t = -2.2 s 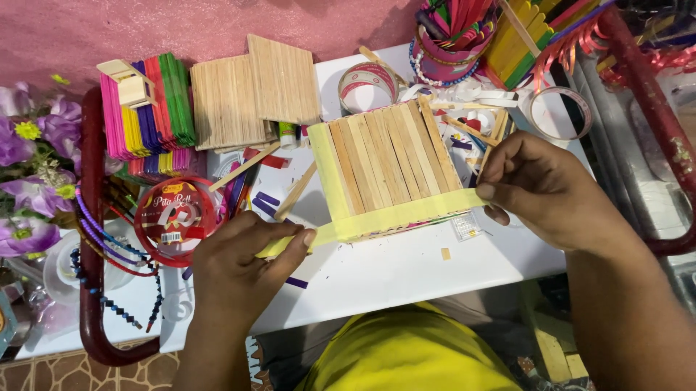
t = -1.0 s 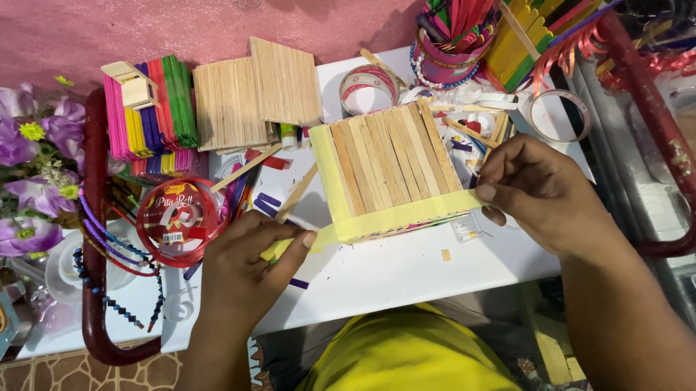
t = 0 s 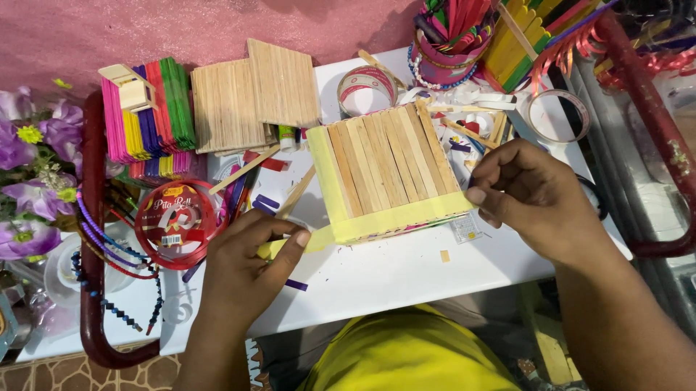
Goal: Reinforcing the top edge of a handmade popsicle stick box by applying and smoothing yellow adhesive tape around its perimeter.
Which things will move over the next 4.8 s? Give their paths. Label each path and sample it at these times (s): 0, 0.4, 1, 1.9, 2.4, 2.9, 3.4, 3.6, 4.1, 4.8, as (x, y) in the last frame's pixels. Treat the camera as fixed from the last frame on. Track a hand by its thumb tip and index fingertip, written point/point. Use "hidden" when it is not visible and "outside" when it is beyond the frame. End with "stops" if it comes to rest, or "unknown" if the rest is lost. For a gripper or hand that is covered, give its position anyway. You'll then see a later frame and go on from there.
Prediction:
strip of yellow tape: (397, 217) (398, 217) (397, 217) (447, 205) (308, 246) (427, 210) (403, 215) (401, 216) (401, 216) (423, 210)
left hand: (301, 235)/(301, 236) (305, 234)/(304, 237) (306, 233)/(313, 231) (396, 246)/(438, 199) (445, 261)/(471, 191) (392, 256)/(415, 208) (370, 270)/(376, 225) (364, 269)/(369, 228) (392, 240)/(367, 238) (418, 216)/(410, 225)

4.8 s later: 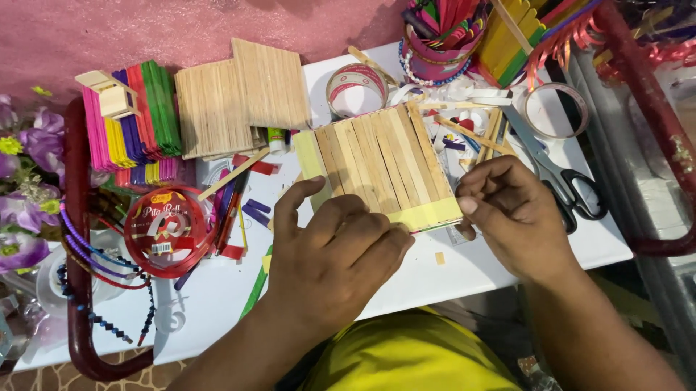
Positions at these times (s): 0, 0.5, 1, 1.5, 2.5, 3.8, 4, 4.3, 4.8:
strip of yellow tape: (413, 217) (293, 257) (296, 250) (465, 201) (387, 222) (367, 231) stops
black-handled scissors: (547, 171) (547, 171) (547, 171) (547, 171) (554, 169) hidden hidden (416, 326) (408, 320)
left hand: (408, 225)/(399, 236) (452, 201)/(452, 208) (458, 216)/(469, 197) (453, 215)/(465, 198) (296, 212)/(291, 200) (304, 247)/(309, 247) (309, 248)/(310, 247) stops
right hand: (463, 205)/(471, 188) (466, 204)/(470, 188) (464, 207)/(466, 189) (472, 207)/(469, 193) (573, 202)/(585, 170) unknown

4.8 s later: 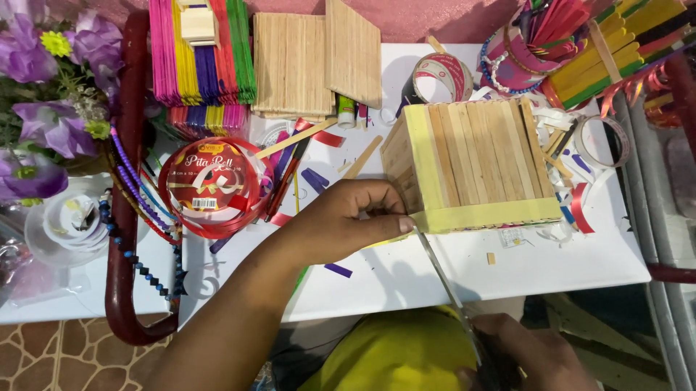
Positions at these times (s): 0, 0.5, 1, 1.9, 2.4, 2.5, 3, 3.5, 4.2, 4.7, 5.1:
black-handled scissors: (461, 312) (454, 314) (454, 312) (611, 277) (585, 213) stops
roll of yellow tape: hidden hidden hidden (308, 174) (312, 192) stops
left hand: (409, 223)/(399, 227) (407, 224)/(398, 228) (406, 232)/(394, 231) (347, 198)/(358, 142) (428, 206)/(444, 215) (421, 204)/(445, 215) (439, 211)/(450, 211) (441, 210)/(442, 215) (490, 226)/(506, 221) (542, 238)/(543, 219) (581, 202)/(598, 193)
right hand: (459, 377)/(467, 325) (448, 374)/(460, 331) (454, 371)/(462, 329) (573, 295)/(594, 295) (585, 244)/(592, 214) (595, 224)/(592, 203) (526, 219)/(517, 192) (517, 231)/(507, 205) (538, 227)/(530, 211) (583, 205)/(561, 183) (554, 207)/(547, 188)

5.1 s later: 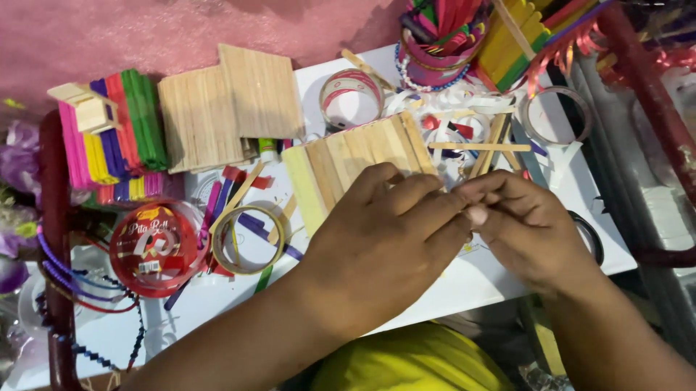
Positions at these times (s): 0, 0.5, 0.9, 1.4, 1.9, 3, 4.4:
popsicle stick box: (372, 190) (370, 189) (344, 195) (306, 208) (296, 212) (306, 212) (344, 201)
strip of yellow tape: hidden hidden hidden (369, 268) (363, 273) (377, 264) (433, 247)
left hand: (456, 226)/(474, 212) (458, 225)/(467, 216) (432, 251)/(443, 229) (359, 294)/(356, 264) (351, 288)/(347, 270) (371, 276)/(363, 274) (419, 261)/(417, 257)
right hand: (474, 215)/(462, 196) (458, 221)/(459, 209) (439, 237)/(436, 217) (388, 268)/(373, 244) (375, 272)/(364, 268) (402, 267)/(394, 262) (470, 260)/(456, 249)

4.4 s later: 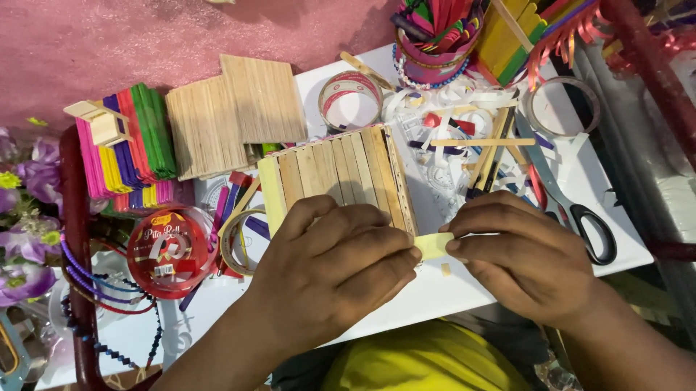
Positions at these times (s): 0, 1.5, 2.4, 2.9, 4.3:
popsicle stick box: (340, 202) (359, 199) (355, 202) (356, 200) (359, 198)
black-handled scissors: (557, 195) (556, 198) (633, 248) (491, 331) (480, 321)
left hand: (415, 259)/(412, 255) (435, 250)/(431, 251) (408, 266)/(411, 266) (421, 258)/(428, 246) (423, 255)/(433, 245)
right hand: (467, 258)/(454, 246) (565, 255)/(573, 212) (617, 315)/(602, 251) outside/(494, 351) (474, 384)/(490, 336)

